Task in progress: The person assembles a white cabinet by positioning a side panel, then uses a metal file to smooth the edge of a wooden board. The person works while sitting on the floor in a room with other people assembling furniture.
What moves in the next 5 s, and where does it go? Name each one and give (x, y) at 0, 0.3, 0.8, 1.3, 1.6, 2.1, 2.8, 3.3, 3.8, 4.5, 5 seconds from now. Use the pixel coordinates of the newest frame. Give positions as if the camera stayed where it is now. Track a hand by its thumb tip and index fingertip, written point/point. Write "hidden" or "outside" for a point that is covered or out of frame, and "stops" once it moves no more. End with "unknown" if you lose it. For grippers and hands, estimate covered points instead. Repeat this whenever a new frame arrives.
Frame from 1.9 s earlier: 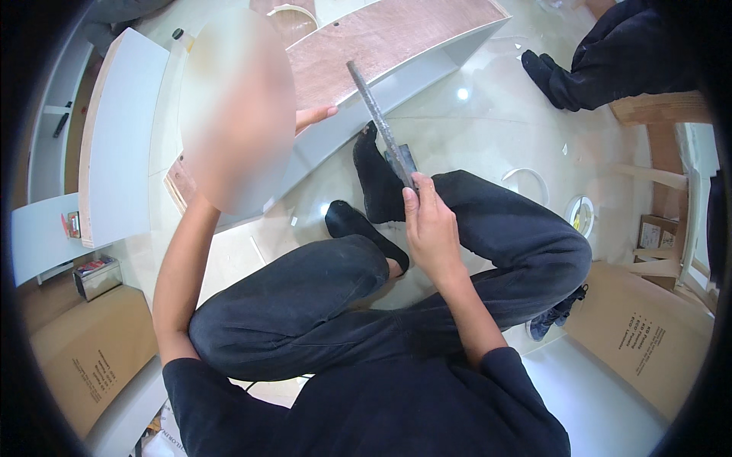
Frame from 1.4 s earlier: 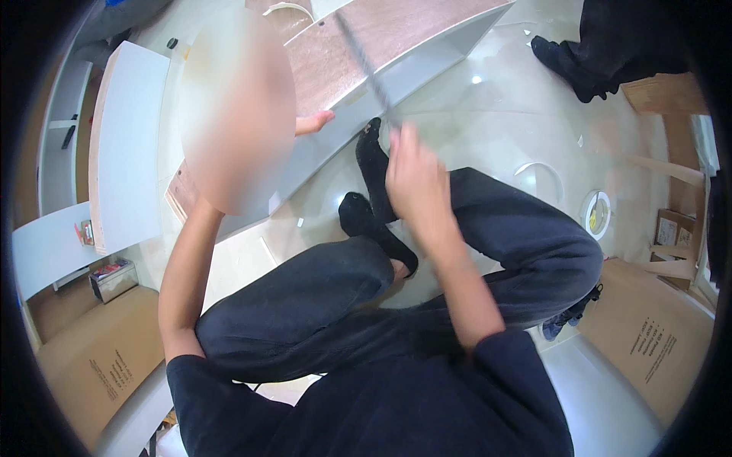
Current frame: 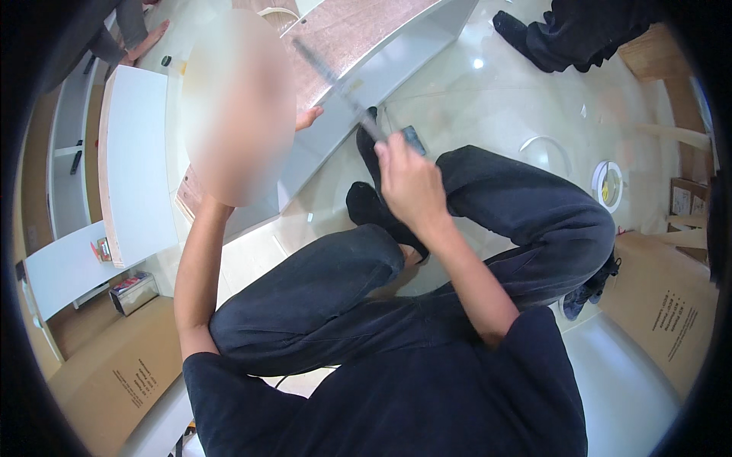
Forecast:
metal file with red and black handle: (364, 117) (406, 40) (381, 103) (366, 120) (412, 71) (371, 141) (376, 146) (366, 134) (381, 89) (390, 107) (498, 106)
left hand: (310, 113)/(275, 49) (311, 111)/(276, 46) (310, 114)/(275, 49) (311, 115)/(275, 49) (315, 113)/(279, 47) (316, 115)/(279, 48) (318, 115)/(283, 47) (312, 113)/(280, 47) (307, 117)/(278, 50) (313, 112)/(281, 51) (337, 92)/(335, 74)
right hand: (379, 148)/(391, 149) (401, 74)/(413, 82) (388, 133)/(401, 138) (382, 153)/(394, 156) (411, 102)/(415, 107) (386, 179)/(390, 176) (392, 177)/(401, 177) (383, 161)/(395, 163) (394, 115)/(403, 123) (412, 137)/(423, 139) (490, 129)/(472, 141)

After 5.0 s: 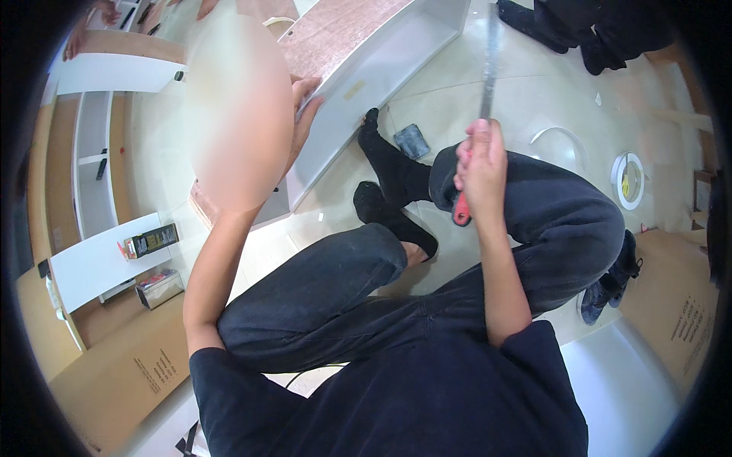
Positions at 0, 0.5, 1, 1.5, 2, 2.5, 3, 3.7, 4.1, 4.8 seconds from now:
metal file with red and black handle: (487, 97) (451, 117) (430, 121) (409, 128) (400, 134) (374, 120) (389, 68) (355, 133) (359, 124) (367, 119)
left hand: (323, 99)/(320, 82) (312, 83)/(289, 58) (320, 97)/(287, 39) (321, 84)/(286, 43) (326, 94)/(289, 42) (324, 107)/(300, 46) (309, 127)/(290, 54) (301, 134)/(287, 60) stops
right hand: (479, 121)/(465, 136) (449, 137)/(436, 149) (429, 145)/(420, 149) (413, 156)/(410, 154) (404, 162)/(409, 153) (378, 143)/(387, 142) (386, 100)/(394, 114) (375, 145)/(387, 146) (374, 143)/(385, 148) (383, 133)/(394, 137)

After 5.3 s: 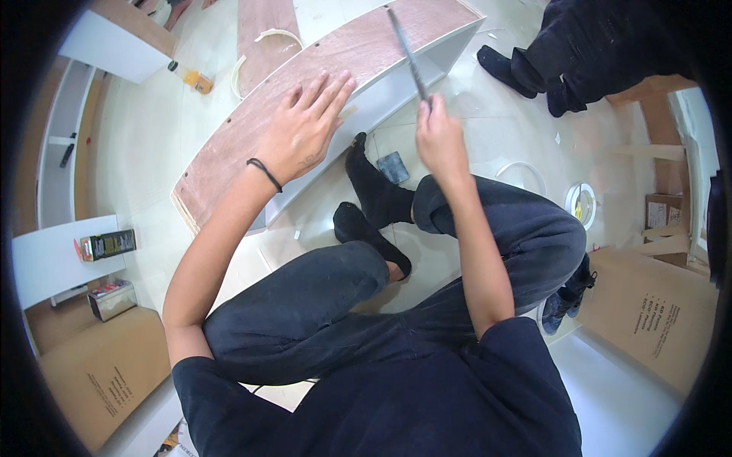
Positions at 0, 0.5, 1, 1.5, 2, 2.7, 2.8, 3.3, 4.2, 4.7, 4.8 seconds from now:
metal file with red and black handle: (417, 80) (418, 72) (409, 64) (398, 106) (412, 92) (397, 71) (396, 61) (413, 81) (408, 85) (426, 81) (403, 126)
left hand: (334, 121)/(355, 81) (352, 98)/(331, 39) (357, 104)/(340, 46) stops
right hand: (421, 104)/(427, 104) (416, 94)/(424, 102) (409, 89)/(416, 98) (405, 127)/(412, 136) (413, 121)/(417, 131) (398, 100)/(403, 110) (401, 89)/(405, 100) (413, 108)/(417, 119) (408, 114)/(414, 125) (427, 108)/(429, 122) (413, 138)/(417, 151)

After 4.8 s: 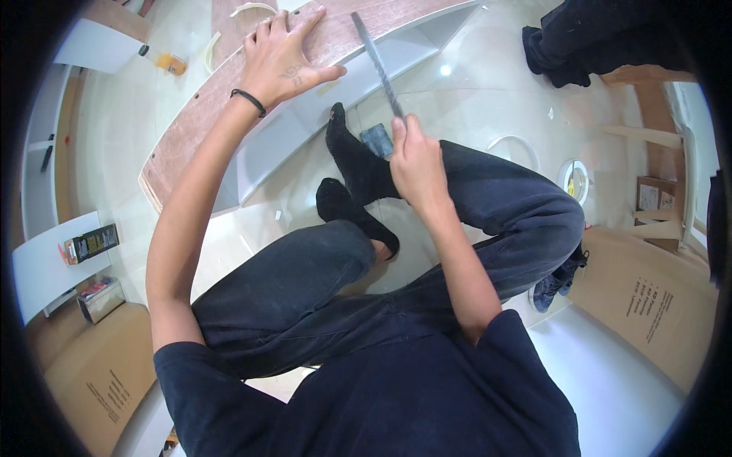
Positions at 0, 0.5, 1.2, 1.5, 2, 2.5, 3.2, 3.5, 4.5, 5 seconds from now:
metal file with red and black handle: (390, 95) (406, 100) (396, 73) (409, 50) (399, 94) (378, 103) (384, 111) (385, 79) (411, 88) (408, 97)
white cabinet unit with plywood face: (289, 65) (289, 65) (289, 65) (289, 65) (289, 65) (289, 65) (289, 65) (289, 65) (308, 53) (303, 57)
left hand: (335, 75)/(311, 14) (339, 79)/(316, 18) (339, 74)/(318, 15) (341, 73)/(319, 13) (338, 74)/(317, 13) (338, 76)/(314, 16) (318, 85)/(304, 12) (319, 80)/outside (352, 56)/outside (372, 50)/outside
right hand: (401, 107)/(405, 121) (408, 117)/(412, 130) (397, 100)/(403, 111) (408, 80)/(413, 94) (399, 115)/(405, 128) (389, 122)/(396, 131) (391, 122)/(397, 134) (386, 109)/(395, 119) (405, 111)/(408, 117) (411, 121)/(415, 126)

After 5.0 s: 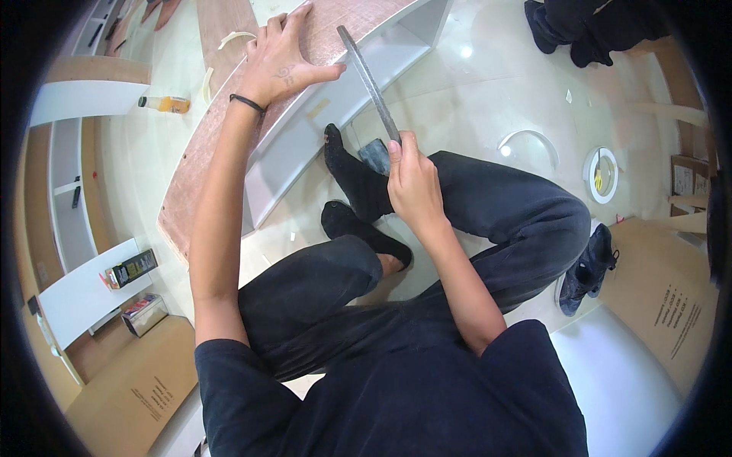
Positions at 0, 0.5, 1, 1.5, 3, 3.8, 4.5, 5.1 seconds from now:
metal file with red and black handle: (384, 115) (372, 73) (394, 60) (401, 56) (388, 35) (396, 79) (390, 95) (407, 31)
right hand: (390, 141)/(398, 144) (373, 100)/(382, 112) (396, 83)/(406, 99) (405, 77)/(416, 92) (391, 66)/(404, 79) (401, 99)/(414, 113) (393, 107)/(407, 122) (406, 56)/(419, 74)

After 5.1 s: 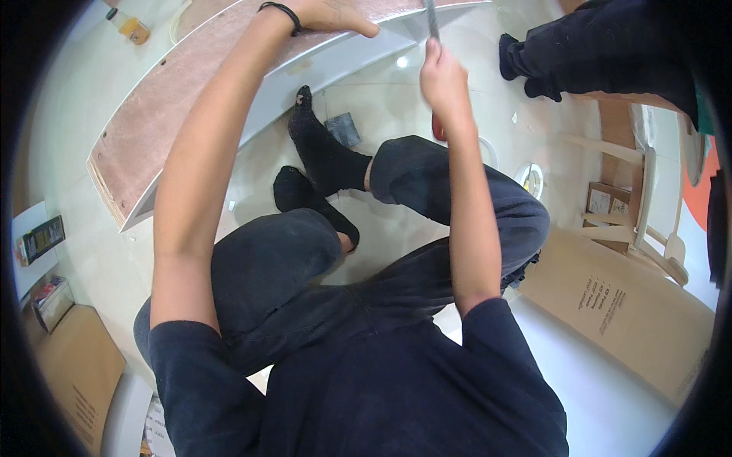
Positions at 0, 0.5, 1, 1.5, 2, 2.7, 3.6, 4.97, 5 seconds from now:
metal file with red and black handle: (432, 25) (446, 25) (425, 26) (433, 50) (426, 72) (416, 51) (408, 51) (405, 58) (402, 61)
left hand: (363, 34)/outside (363, 36)/outside (361, 35)/outside (358, 38)/outside (359, 38)/outside (354, 39)/outside (351, 32)/outside (345, 34)/outside (345, 34)/outside
right hand: (426, 44)/(420, 63) (441, 44)/(436, 64) (425, 48)/(421, 67) (436, 62)/(433, 79) (426, 84)/(423, 100) (417, 71)/(414, 87) (404, 68)/(402, 83) (400, 76)/(400, 87) (398, 82)/(399, 91)

